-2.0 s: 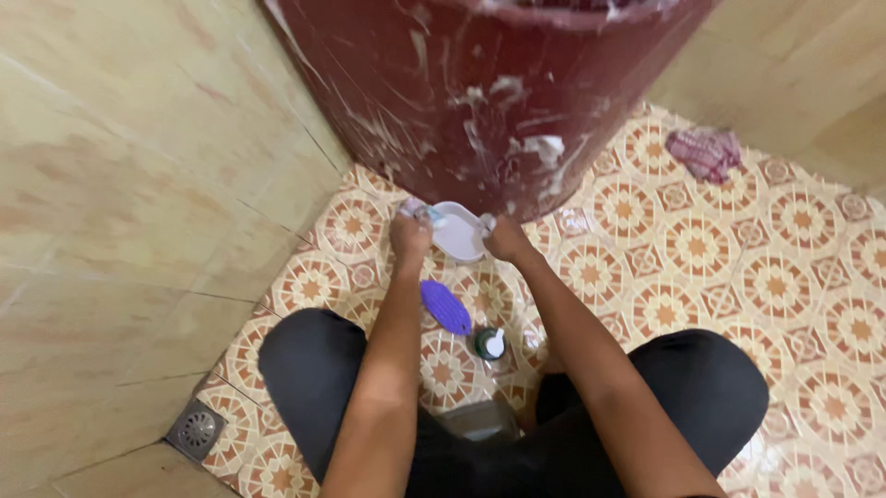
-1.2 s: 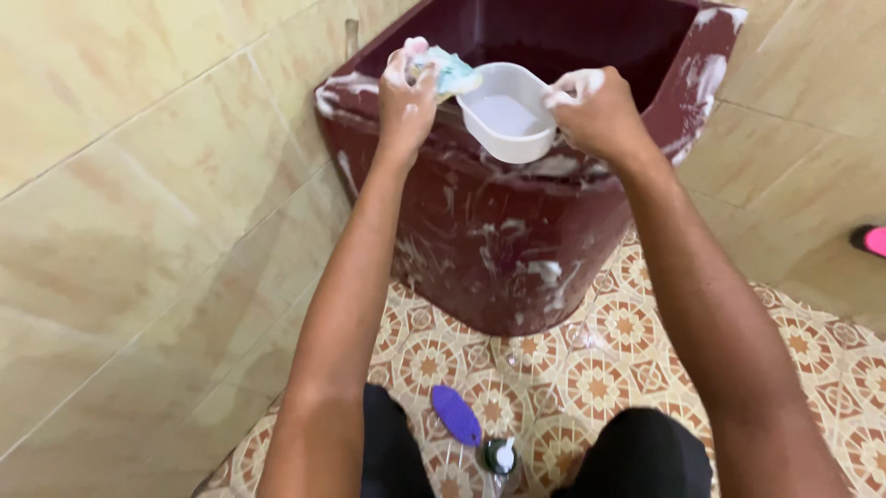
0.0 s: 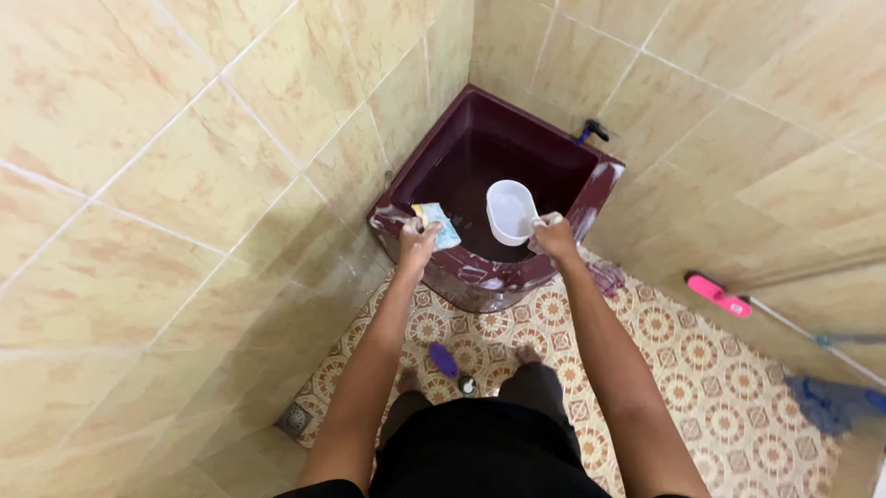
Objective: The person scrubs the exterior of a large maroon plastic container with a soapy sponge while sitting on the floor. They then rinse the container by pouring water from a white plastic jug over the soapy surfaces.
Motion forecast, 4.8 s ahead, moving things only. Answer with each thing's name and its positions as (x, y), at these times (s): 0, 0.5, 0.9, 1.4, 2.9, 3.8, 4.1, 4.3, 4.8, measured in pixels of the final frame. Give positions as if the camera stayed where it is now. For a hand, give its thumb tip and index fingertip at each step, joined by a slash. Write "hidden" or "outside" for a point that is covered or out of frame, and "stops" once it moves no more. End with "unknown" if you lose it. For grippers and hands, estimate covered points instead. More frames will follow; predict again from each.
white plastic water dipper: (511, 212) (510, 214) (505, 200) (485, 198) (448, 172) (408, 197) (396, 190) (387, 183) (382, 178)
blue and yellow sponge: (436, 225) (430, 225) (441, 256) (434, 280) (426, 183) (377, 239) (365, 228) (357, 227) (349, 223)
left hand: (440, 225)/(437, 227) (435, 221)/(432, 222) (445, 253)/(429, 255) (435, 279)/(428, 274) (425, 180)/(424, 184) (379, 239)/(375, 241) (368, 229)/(369, 230) (358, 224)/(354, 227) (348, 220)/(344, 224)
right hand: (535, 220)/(535, 223) (537, 221)/(537, 222) (529, 212)/(526, 212) (512, 208)/(509, 204) (460, 170)/(456, 171) (429, 197)/(423, 198) (416, 193)/(408, 194) (407, 184)/(400, 183) (398, 177)/(396, 176)

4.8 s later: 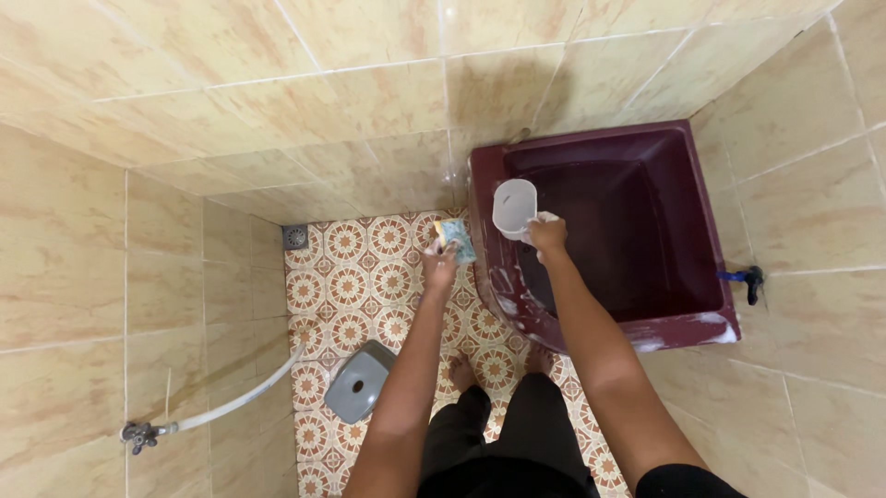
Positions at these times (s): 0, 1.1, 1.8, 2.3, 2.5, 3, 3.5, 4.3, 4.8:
white plastic water dipper: (515, 209) (522, 261) (543, 332) (576, 377) (605, 390) (686, 382) (739, 380) (618, 394) (597, 348)
blue and yellow sponge: (454, 241) (457, 284) (483, 365) (506, 405) (530, 413) (620, 399) (661, 379) (553, 410) (516, 372)
left hand: (455, 241)/(449, 236) (459, 288)/(459, 281) (484, 369)/(483, 362) (507, 409)/(507, 402) (531, 417)/(528, 411) (625, 404)/(622, 397) (665, 380)/(659, 374) (556, 411)/(555, 405) (518, 376)/(517, 368)
right hand: (530, 221)/(528, 216) (538, 272)/(539, 266) (558, 343)/(562, 334) (587, 389)/(594, 380) (618, 401)/(625, 388) (693, 397)/(707, 390) (737, 397)/(762, 385) (628, 417)/(639, 394) (608, 372)/(625, 355)

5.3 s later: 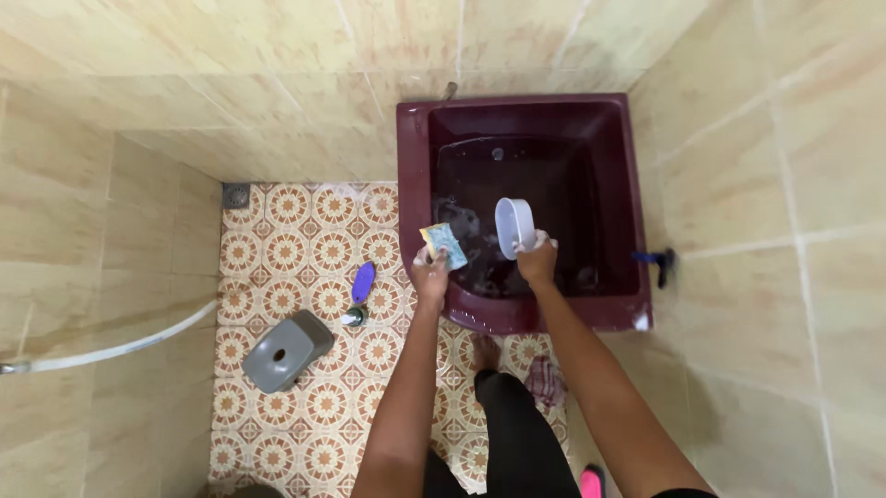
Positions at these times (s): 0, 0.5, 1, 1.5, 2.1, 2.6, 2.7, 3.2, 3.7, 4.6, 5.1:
white plastic water dipper: (514, 227) (460, 217) (473, 221) (502, 275) (538, 340) (624, 351) (632, 350) (619, 347) (556, 344) (451, 273) (386, 182)
blue and yellow sponge: (443, 246) (434, 225) (430, 240) (418, 308) (468, 345) (544, 354) (549, 356) (526, 363) (467, 356) (354, 304) (338, 210)
left hand: (444, 247)/(444, 245) (433, 228)/(429, 227) (429, 243)/(428, 242) (418, 316)/(416, 309) (468, 354)/(466, 348) (547, 360)/(540, 354) (552, 362)/(548, 356) (529, 368)/(526, 361) (468, 361)/(462, 355) (353, 306)/(354, 304) (334, 210)/(335, 217)
right hand: (516, 243)/(536, 230) (475, 233)/(478, 215) (489, 238)/(482, 231) (524, 301)/(516, 290) (556, 364)/(552, 354) (632, 367)/(630, 363) (640, 366)/(638, 361) (629, 359)/(630, 352) (568, 356)/(571, 352) (465, 285)/(472, 277) (409, 194)/(410, 184)

